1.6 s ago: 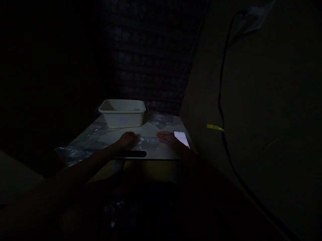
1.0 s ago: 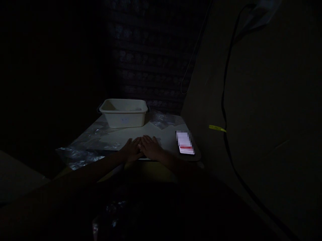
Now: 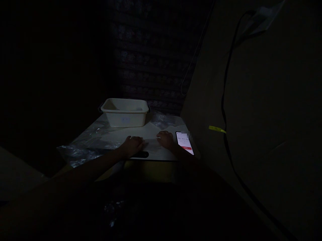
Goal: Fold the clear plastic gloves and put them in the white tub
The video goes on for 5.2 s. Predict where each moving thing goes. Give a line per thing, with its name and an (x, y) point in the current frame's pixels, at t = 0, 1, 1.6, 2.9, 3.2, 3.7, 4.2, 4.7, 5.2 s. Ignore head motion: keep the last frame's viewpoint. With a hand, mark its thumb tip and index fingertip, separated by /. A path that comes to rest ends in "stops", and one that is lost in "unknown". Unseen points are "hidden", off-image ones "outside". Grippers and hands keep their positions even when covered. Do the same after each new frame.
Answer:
clear plastic glove: (150, 143) (146, 139) (148, 139) (148, 141) (146, 140) (143, 137) (147, 129) (148, 128) (133, 119)
left hand: (144, 145)/(143, 145) (146, 134)/(145, 134) (142, 138)/(145, 137) (143, 141)/(143, 138) (139, 135)/(140, 137) (143, 135)/(141, 138) (144, 131)/(142, 133) (124, 118)/(127, 113) (123, 131)/(125, 130)
right hand: (158, 139)/(157, 137) (150, 135)/(150, 137) (156, 137)/(152, 134) (153, 138)/(150, 136) (152, 136)/(151, 136) (143, 132)/(143, 126) (149, 128)/(150, 129) (151, 126)/(152, 129) (139, 115)/(139, 116)

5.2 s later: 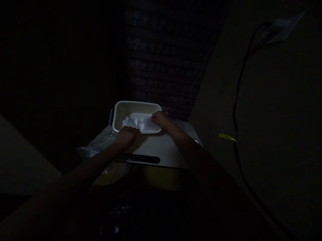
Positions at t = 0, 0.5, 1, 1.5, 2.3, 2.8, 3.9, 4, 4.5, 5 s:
left hand: (136, 135)/(137, 134) (135, 132)/(137, 130) (138, 131)/(138, 130) (139, 134)/(138, 134) (138, 135)/(138, 134) (138, 128)/(140, 126) (141, 134)/(148, 127) (142, 134)/(148, 129) (143, 135)/(144, 134) (140, 130)/(141, 128)
right hand: (152, 120)/(151, 121) (166, 116)/(164, 113) (156, 125)/(155, 120) (154, 120)/(153, 117) (147, 125)/(145, 126) (162, 116)/(157, 116) (152, 121)/(150, 117) (153, 120)/(151, 118) (155, 122)/(154, 123) (161, 119)/(157, 118)

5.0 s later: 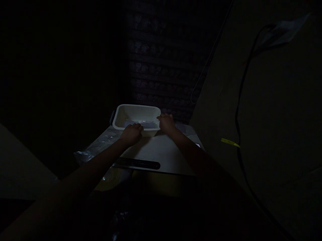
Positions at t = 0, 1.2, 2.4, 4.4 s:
clear plastic glove: hidden (172, 131) (163, 141) (161, 151)
left hand: (140, 134)/(141, 131) (148, 140)/(153, 136) (151, 126)/(152, 127) (145, 154)/(146, 156)
right hand: (161, 123)/(157, 121) (177, 129)/(175, 130) (179, 125)/(176, 127) (177, 165)/(175, 166)

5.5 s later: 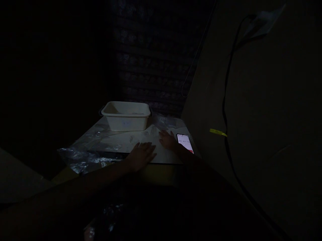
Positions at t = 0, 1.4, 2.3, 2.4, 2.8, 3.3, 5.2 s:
left hand: (153, 155)/(154, 147) (138, 128)/(140, 130) (142, 151)/(136, 154) (140, 152)/(137, 153) (142, 154)/(138, 148) (145, 153)/(141, 148) (142, 161)/(145, 149)
right hand: (160, 140)/(159, 134) (145, 136)/(142, 133) (148, 133)/(149, 131) (150, 133)/(150, 132) (154, 133)/(153, 133) (161, 137)/(156, 137) unknown

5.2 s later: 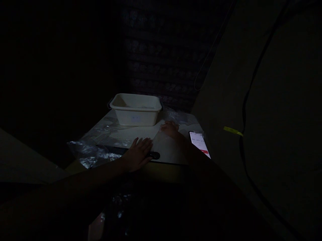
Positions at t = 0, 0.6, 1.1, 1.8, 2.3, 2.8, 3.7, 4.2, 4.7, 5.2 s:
clear plastic glove: (160, 141) (161, 138) (163, 140) (174, 142) (175, 140) (169, 140) (171, 141) (174, 142) (163, 139) (164, 140)
left hand: (152, 159)/(154, 145) (152, 165)/(155, 149) (152, 166)/(155, 151) (169, 168)/(167, 165) (174, 156)/(177, 147) (165, 140)/(167, 132) (172, 151)/(173, 142) (173, 153)/(172, 143) unknown

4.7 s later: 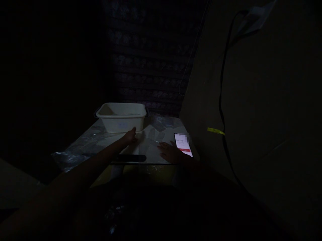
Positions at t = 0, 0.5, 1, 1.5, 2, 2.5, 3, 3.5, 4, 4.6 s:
clear plastic glove: (150, 143) (151, 143) (151, 143) (151, 143) (155, 147) (154, 148) (153, 143) stops
right hand: (160, 154)/(156, 148) (162, 155)/(157, 147) (156, 158)/(153, 149) (157, 156)/(153, 147) (169, 165)/(163, 147) (164, 152)/(160, 152) (162, 142)/(161, 145) (159, 143)/(161, 145) (159, 141)/(159, 142) (163, 143)/(162, 138)

